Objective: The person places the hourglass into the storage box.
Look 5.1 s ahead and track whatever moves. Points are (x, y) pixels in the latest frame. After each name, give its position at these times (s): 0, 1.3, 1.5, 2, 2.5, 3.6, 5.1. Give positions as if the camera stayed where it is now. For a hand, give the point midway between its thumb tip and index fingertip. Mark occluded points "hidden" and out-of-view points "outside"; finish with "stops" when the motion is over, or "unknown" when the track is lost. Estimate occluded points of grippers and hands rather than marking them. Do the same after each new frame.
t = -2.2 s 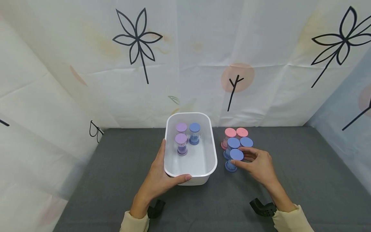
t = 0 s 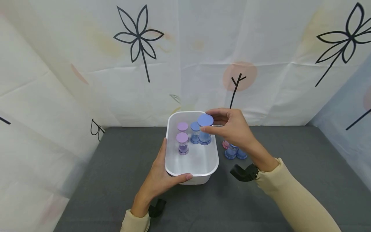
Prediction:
blue hourglass: (205, 130) (198, 141) (198, 143) stops
right hand: (204, 123) (194, 138) (194, 140) (194, 141) (195, 143) (195, 137) (253, 138)

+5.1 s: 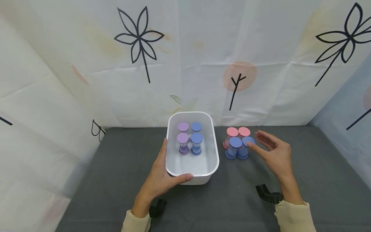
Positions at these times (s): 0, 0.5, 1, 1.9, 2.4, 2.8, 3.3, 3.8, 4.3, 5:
blue hourglass: (245, 148) (245, 148) (246, 148) (248, 149) (258, 145) (257, 141) (235, 135) (196, 143) (186, 151) (185, 155)
right hand: (253, 138) (250, 141) (248, 141) (250, 143) (261, 138) (261, 135) (238, 128) (192, 136) (180, 146) (179, 152)

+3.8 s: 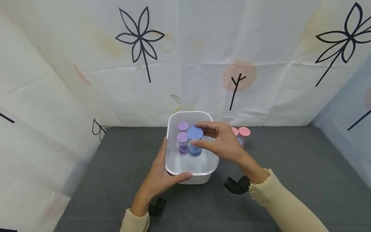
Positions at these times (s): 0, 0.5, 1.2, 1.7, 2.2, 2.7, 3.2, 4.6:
blue hourglass: (195, 141) (186, 150) (185, 154) stops
right hand: (192, 135) (180, 145) (179, 151) (179, 153) (179, 152) (179, 152) (181, 151) (240, 141)

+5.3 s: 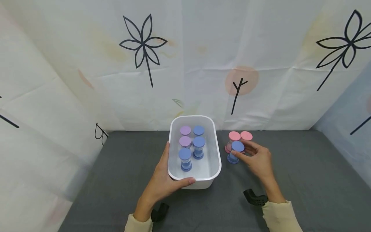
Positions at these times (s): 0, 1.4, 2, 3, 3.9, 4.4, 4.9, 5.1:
blue hourglass: (235, 152) (241, 148) (227, 141) (201, 154) (199, 158) stops
right hand: (237, 147) (244, 142) (228, 136) (197, 150) (196, 158) (198, 159) (197, 157) (198, 154)

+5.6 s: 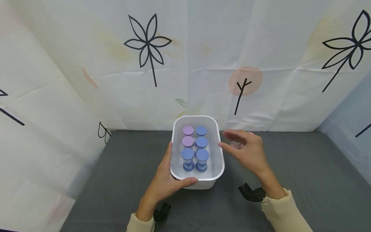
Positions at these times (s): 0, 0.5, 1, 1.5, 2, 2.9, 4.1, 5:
pink hourglass: (247, 143) (247, 143) (247, 143) (247, 143) (247, 143) (258, 137) (190, 162) (188, 171)
right hand: (222, 140) (245, 136) (255, 136) (252, 137) (250, 137) (260, 131) (184, 160) (186, 174)

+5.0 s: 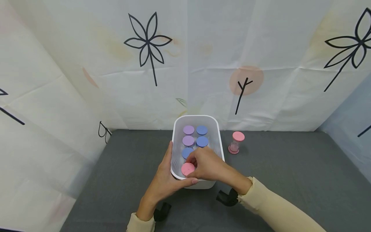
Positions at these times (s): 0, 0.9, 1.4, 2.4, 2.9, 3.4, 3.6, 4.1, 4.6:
right hand: (187, 173) (184, 173) (186, 172) (225, 144) (242, 138) (239, 136) (237, 136) (237, 137) (240, 135)

